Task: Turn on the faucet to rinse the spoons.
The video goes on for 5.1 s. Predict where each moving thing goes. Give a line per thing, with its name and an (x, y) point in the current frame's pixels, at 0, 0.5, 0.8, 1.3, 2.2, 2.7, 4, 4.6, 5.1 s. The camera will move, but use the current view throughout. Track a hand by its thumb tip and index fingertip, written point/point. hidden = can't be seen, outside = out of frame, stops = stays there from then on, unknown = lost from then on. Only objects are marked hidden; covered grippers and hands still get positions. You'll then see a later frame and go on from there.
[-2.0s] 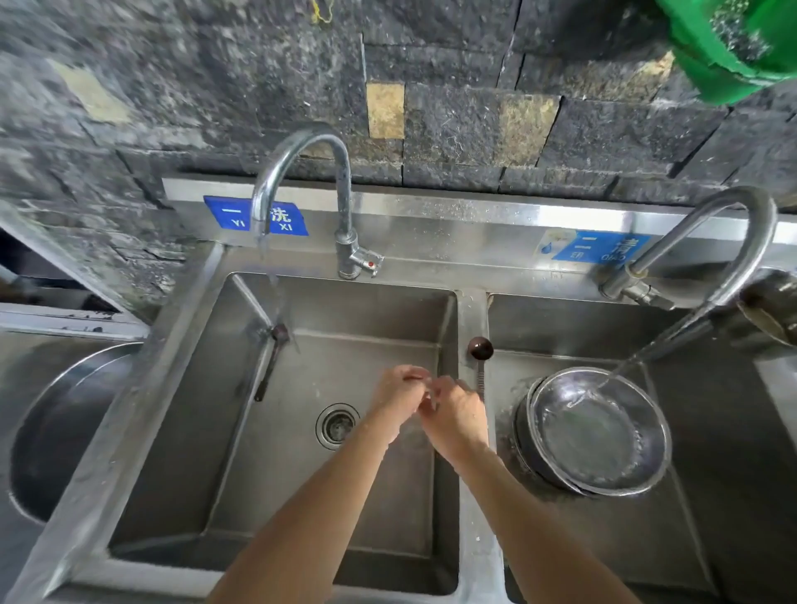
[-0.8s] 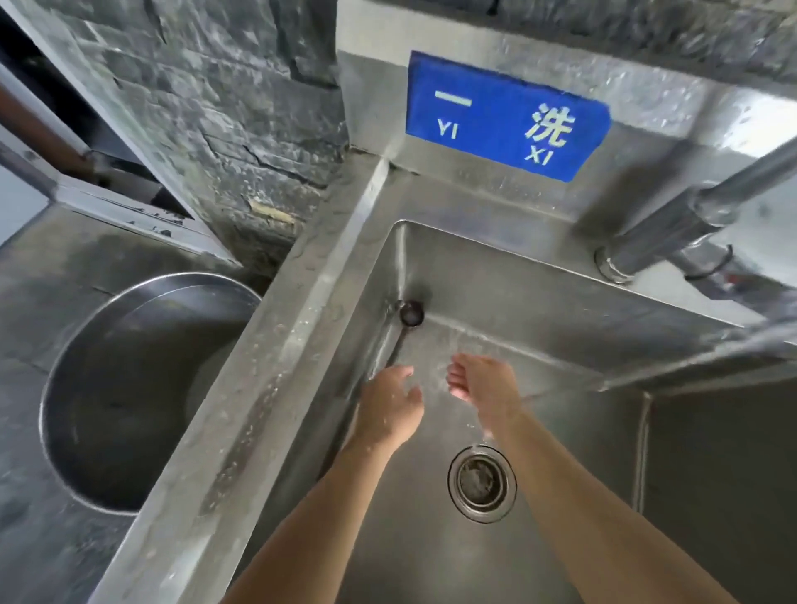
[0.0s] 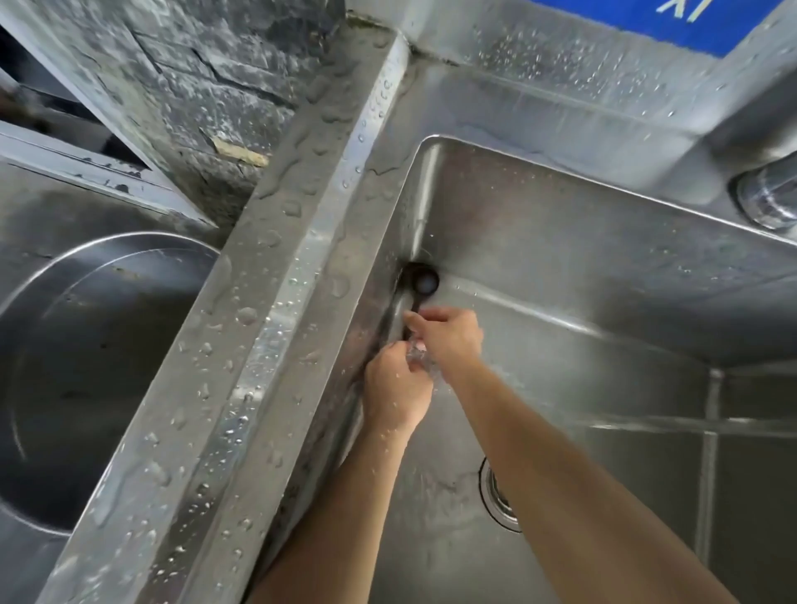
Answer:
dark brown long-handled measuring spoon: (410, 326) (466, 359) (528, 410) (584, 517) (555, 503) (537, 512) (541, 453) (583, 333) (720, 519)
left hand: (414, 354)/(419, 352) (448, 348)/(447, 335) (523, 357)/(539, 369) (564, 460)/(561, 464) (540, 470)/(549, 470) (522, 458)/(532, 466) (537, 408)/(546, 400) (614, 278)/(610, 256) (721, 419)/(718, 404)
right hand: (405, 309)/(411, 316) (463, 334)/(458, 334) (522, 374)/(511, 377) (580, 501)/(560, 503) (564, 524)/(539, 512) (547, 536)/(531, 548) (543, 526)/(536, 548) (583, 414)/(561, 404) outside

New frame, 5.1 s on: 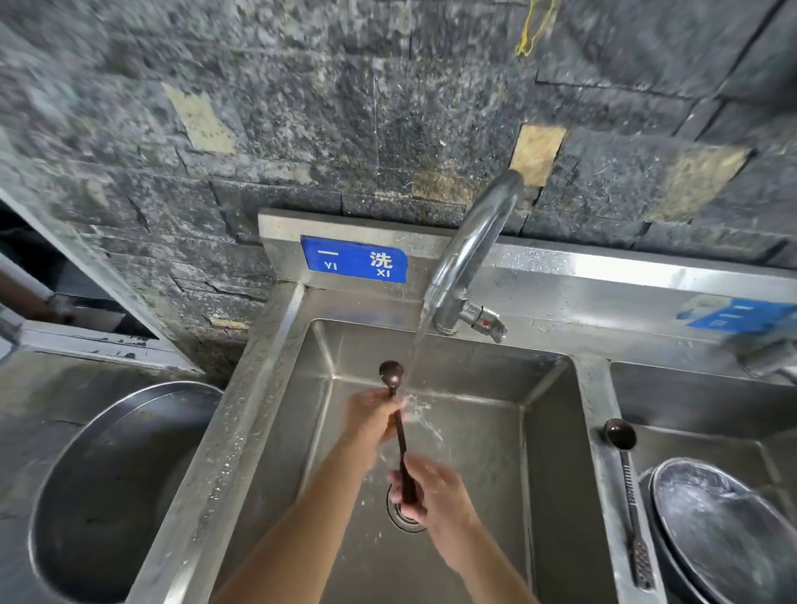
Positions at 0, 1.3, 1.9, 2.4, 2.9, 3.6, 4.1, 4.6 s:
dark brown long-handled measuring spoon: (401, 436) (408, 469) (399, 404) (397, 350) (403, 416) (416, 482) (413, 461) (434, 444)
left hand: (404, 404)/(405, 400) (406, 468)/(413, 456) (398, 389)/(399, 374) (400, 330)/(402, 321) (404, 395)/(409, 380) (405, 471)/(413, 464) (414, 459)/(416, 454) (442, 432)/(443, 425)
right hand: (404, 464)/(393, 477) (415, 494)/(396, 491) (403, 434)/(392, 439) (399, 391)/(395, 396) (403, 461)/(391, 449) (439, 536)/(403, 529) (425, 509)/(405, 493) (430, 487)/(429, 473)

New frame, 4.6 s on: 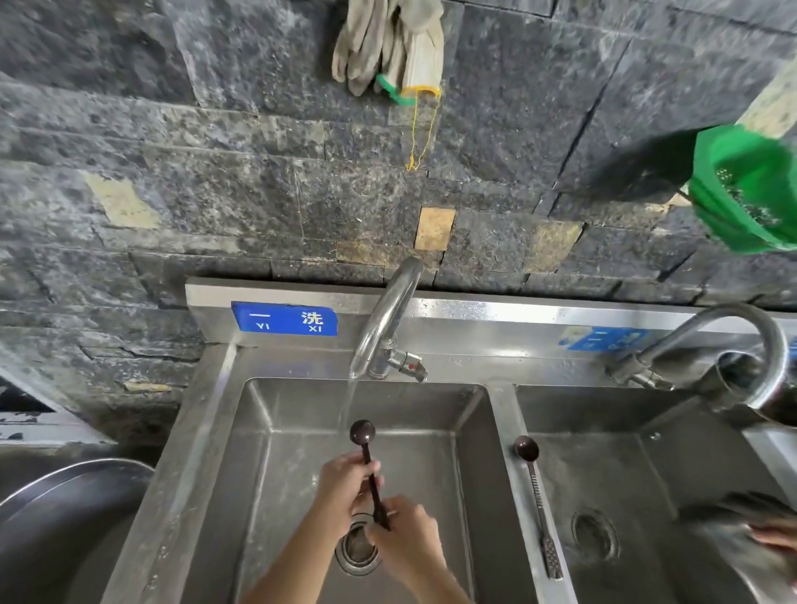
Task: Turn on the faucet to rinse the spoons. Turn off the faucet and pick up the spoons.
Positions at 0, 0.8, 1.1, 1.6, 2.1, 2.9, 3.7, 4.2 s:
dark brown long-handled measuring spoon: (374, 486) (508, 492) (545, 488) (550, 498) (545, 496) (536, 494) stops
left hand: (380, 473)/(381, 466) (509, 476)/(503, 462) (547, 482)/(550, 468) (546, 482)/(562, 485) (548, 499)/(564, 498) (502, 487)/(500, 478) (383, 360)/(375, 334) (380, 373)/(375, 333)
right hand: (373, 528)/(371, 514) (514, 515)/(508, 514) (544, 499)/(546, 495) (556, 496)/(551, 502) (550, 504)/(550, 511) (545, 483)/(544, 483) (395, 388)/(415, 372) (386, 388)/(394, 380)

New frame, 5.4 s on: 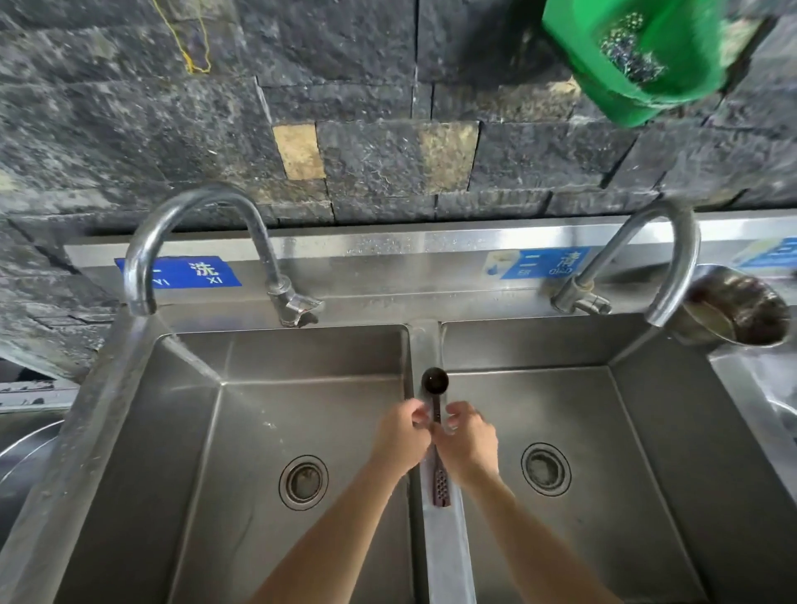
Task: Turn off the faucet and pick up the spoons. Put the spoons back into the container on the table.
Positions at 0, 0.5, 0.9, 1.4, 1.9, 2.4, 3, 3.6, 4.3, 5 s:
dark brown long-handled measuring spoon: (438, 436) (435, 433) (436, 424) (477, 391) (464, 376) (455, 341) (514, 395) (370, 376) outside hidden
dark brown long-handled measuring spoon: (438, 440) (431, 438) (416, 426) (391, 380) (402, 395) (384, 337) (453, 367) (328, 373) outside hidden
left hand: (423, 420)/(429, 411) (425, 433)/(439, 421) (413, 408)/(417, 414) (375, 399)/(386, 392) (404, 381)/(404, 378) (386, 319)/(384, 312) (461, 356)/(463, 345) (325, 369)/(316, 366) outside unknown
right hand: (417, 413)/(445, 411) (423, 426)/(425, 428) (431, 417)/(429, 411) (484, 408)/(477, 393) (461, 383)/(454, 375) (446, 326)/(446, 327) (511, 396)/(513, 391) (369, 392)/(375, 374) outside unknown

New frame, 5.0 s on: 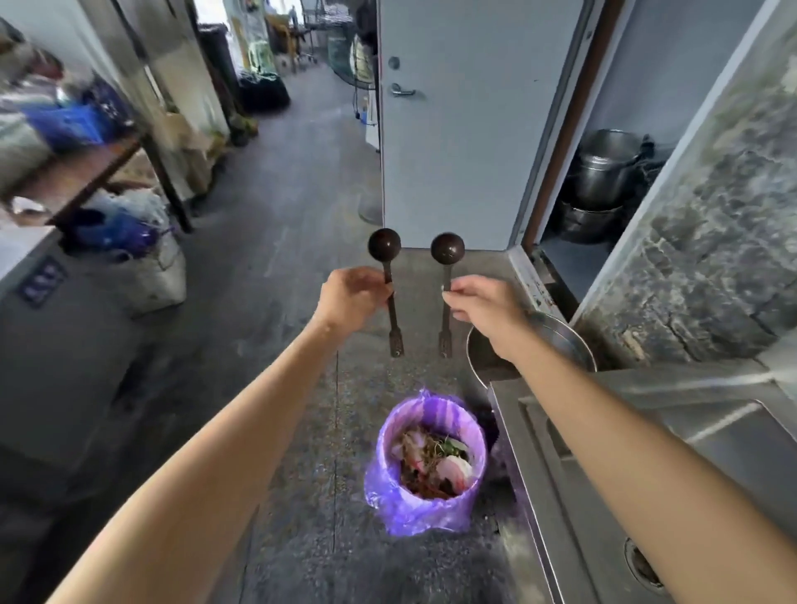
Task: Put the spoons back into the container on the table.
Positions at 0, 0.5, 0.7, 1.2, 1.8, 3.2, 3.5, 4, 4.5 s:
dark brown long-handled measuring spoon: (446, 295) (197, 294) (74, 318) outside outside hidden hidden outside outside
dark brown long-handled measuring spoon: (391, 293) (113, 312) outside outside outside hidden hidden hidden hidden
left hand: (389, 292)/(390, 286) (118, 304)/(109, 304) outside outside outside unknown
right hand: (444, 298)/(446, 290) (195, 298)/(198, 291) (71, 320)/(69, 312) outside outside unknown

